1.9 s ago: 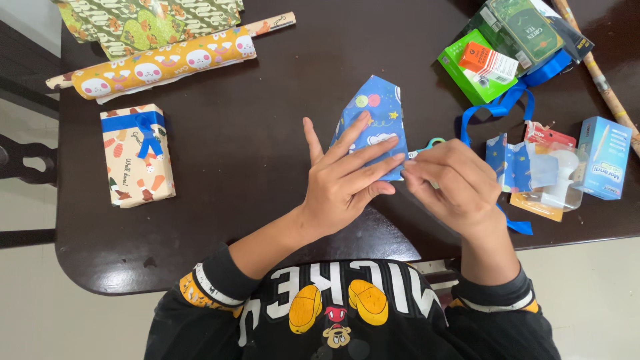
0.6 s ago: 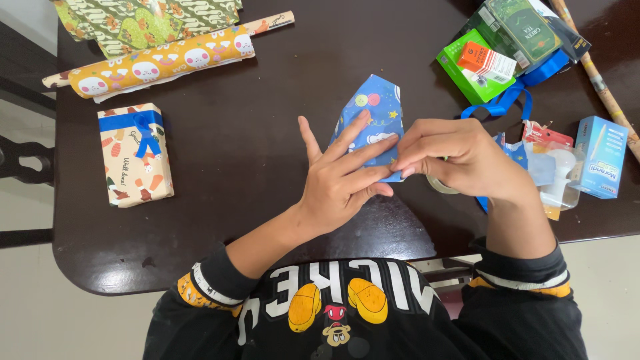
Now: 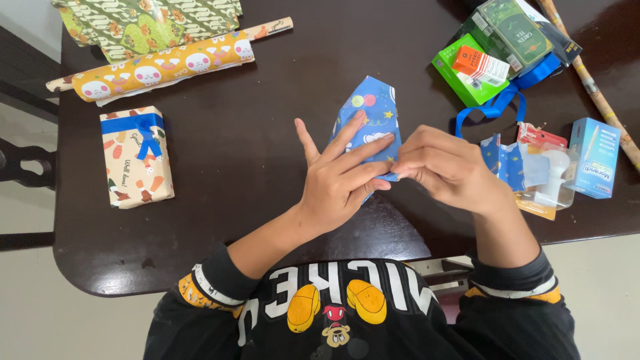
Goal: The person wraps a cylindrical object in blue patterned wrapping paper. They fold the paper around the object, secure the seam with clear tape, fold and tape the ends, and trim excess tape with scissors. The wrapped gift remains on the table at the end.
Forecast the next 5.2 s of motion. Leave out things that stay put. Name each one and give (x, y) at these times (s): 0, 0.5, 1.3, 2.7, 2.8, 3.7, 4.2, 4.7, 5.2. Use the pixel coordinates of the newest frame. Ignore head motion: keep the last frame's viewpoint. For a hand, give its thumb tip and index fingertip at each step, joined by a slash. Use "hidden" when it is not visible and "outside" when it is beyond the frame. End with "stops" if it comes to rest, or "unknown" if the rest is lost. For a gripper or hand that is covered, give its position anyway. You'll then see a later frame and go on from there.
left hand: (388, 181)/(388, 173) (389, 184)/(390, 174) (389, 179)/(385, 173) (373, 162)/(361, 168) (373, 161)/(362, 167) (373, 183)/(371, 164) (372, 173)/(367, 159) (344, 164)/(349, 144) (348, 157)/(356, 145)
right hand: (398, 173)/(396, 164) (402, 174)/(397, 172) (395, 164)/(400, 165) (386, 163)/(390, 156) (385, 162)/(388, 158) (386, 160)/(408, 148) (388, 157)/(405, 145) (432, 151)/(432, 144) (413, 195)/(424, 186)

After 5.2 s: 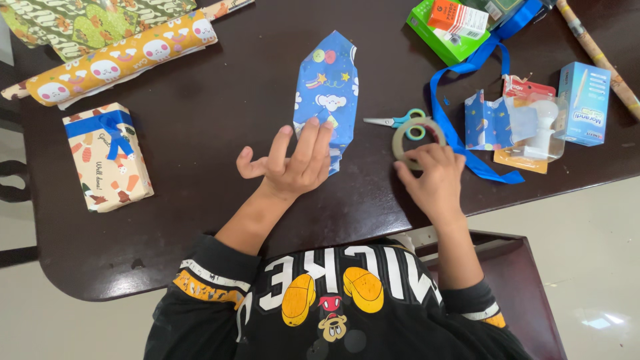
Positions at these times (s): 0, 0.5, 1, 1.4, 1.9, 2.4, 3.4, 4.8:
roll of clear tape: (418, 143) (405, 147) (375, 161) (349, 170) (345, 174) (339, 171) (345, 174) (351, 182)
left hand: (319, 137)/(326, 123) (326, 150)/(326, 121) (335, 152)/(351, 138) (343, 158)/(348, 152) (337, 156)/(339, 151) (338, 162)/(340, 153) (348, 167)/(357, 155) (336, 141)/(342, 138)
right hand: (398, 165)/(408, 155) (379, 154)/(434, 127) (375, 193)/(408, 166) (372, 199)/(388, 170) (367, 206)/(377, 145) (362, 183)/(363, 142) (365, 173)/(368, 167) (415, 94)/(412, 106)

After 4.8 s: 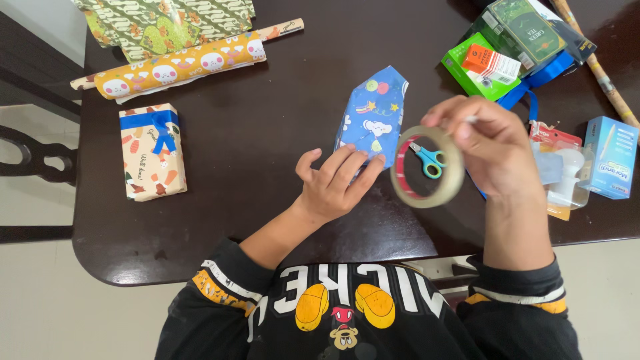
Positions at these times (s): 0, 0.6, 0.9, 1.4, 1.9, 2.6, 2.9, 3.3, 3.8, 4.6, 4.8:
roll of clear tape: (427, 167) (442, 164) (447, 146) (437, 145) (436, 149) (440, 153) (433, 148) hidden hidden (426, 129) (426, 129)
right hand: (453, 126)/(449, 136) (400, 146)/(396, 150) (384, 137)/(394, 135) (370, 138)/(385, 145) (372, 137)/(385, 145) (404, 154)/(398, 142) (405, 148)/(400, 129) (393, 139)/(387, 123) (389, 146)/(391, 129) (409, 132)/(409, 108) (411, 136)/(408, 112)

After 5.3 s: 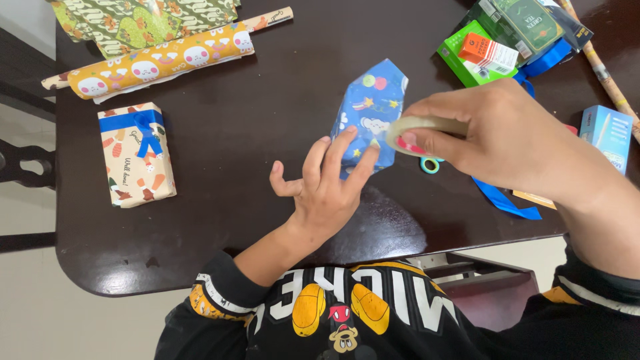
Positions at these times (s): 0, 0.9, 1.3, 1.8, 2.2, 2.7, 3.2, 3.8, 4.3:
gift in blue patterned paper: (370, 118) (365, 118) (362, 116) (359, 118) (363, 115) (347, 107) (349, 109) (348, 117) (348, 117)
roll of clear tape: (430, 137) (415, 159) (404, 160) (403, 162) (407, 162) (351, 156) (341, 148) (349, 163) (346, 182)
small teal-handled scissors: (428, 160) (428, 160) (428, 160) (428, 160) (428, 160) (419, 147) (413, 156) (393, 157) (394, 159)
left hand: (355, 155)/(369, 148) (355, 159)/(360, 140) (354, 159)/(344, 123) (357, 157)/(342, 118) (342, 157)/(361, 140) (338, 151)/(337, 119) (320, 138)/(318, 106) (347, 159)/(326, 151) (348, 179)/(340, 181)
right hand: (405, 144)/(405, 126) (410, 162)/(397, 134) (402, 164)/(387, 140) (396, 160)/(385, 136) (403, 170)/(410, 136) (420, 151)/(425, 138) (417, 170)/(422, 160) (423, 173)/(400, 150) (428, 157)/(399, 149)

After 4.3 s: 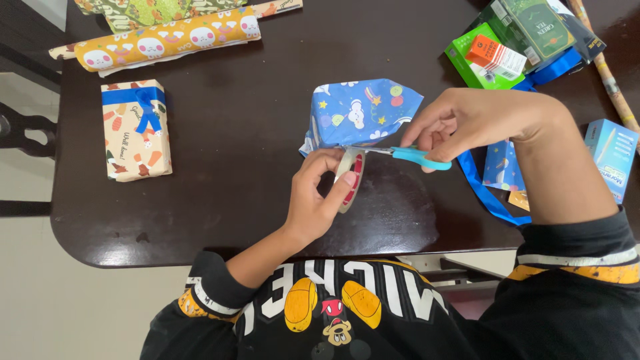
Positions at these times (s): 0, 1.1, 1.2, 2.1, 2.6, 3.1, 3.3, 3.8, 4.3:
gift in blue patterned paper: (358, 115) (358, 115) (358, 115) (369, 111) (368, 113) (359, 126) (358, 131) (363, 150) (347, 142)
roll of clear tape: (349, 179) (383, 183) (379, 171) (417, 186) stops
left hand: (352, 176)/(343, 177) (382, 199)/(376, 185) (385, 197)/(377, 183) (354, 133)/(341, 89) (371, 161)/(337, 82) (355, 172)/(359, 148) (351, 160)/(356, 144) (355, 176)/(322, 119) (310, 126)/(341, 105)
right hand: (433, 159)/(404, 150) (420, 153)/(414, 136) (405, 172)/(406, 139) (425, 163)/(429, 143) (371, 143)/(449, 81) (378, 148)/(400, 91) (373, 140)/(389, 91) (394, 150)/(385, 116) (335, 178)/(381, 124)

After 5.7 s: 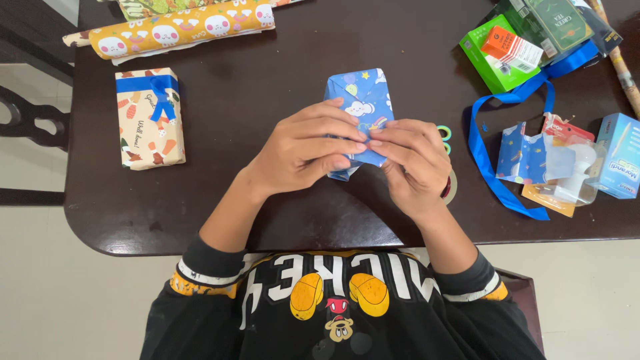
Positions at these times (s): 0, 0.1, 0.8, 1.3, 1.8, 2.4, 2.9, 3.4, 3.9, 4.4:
left hand: (351, 164)/(360, 150) (354, 155)/(363, 143) (356, 150)/(360, 141) (365, 149)/(363, 138) (360, 148)/(358, 143) (348, 150)/(359, 145) (357, 158)/(356, 151) (360, 156)/(350, 154) (359, 136)/(348, 132) (346, 136)/(343, 78)
right hand: (372, 153)/(374, 142) (372, 153)/(374, 142) (366, 165)/(380, 145) (376, 158)/(378, 149) (377, 171)/(381, 152) (365, 157)/(376, 154) (366, 159)/(372, 152) (368, 156)/(378, 148) (372, 132)/(386, 136) (369, 137)/(379, 121)

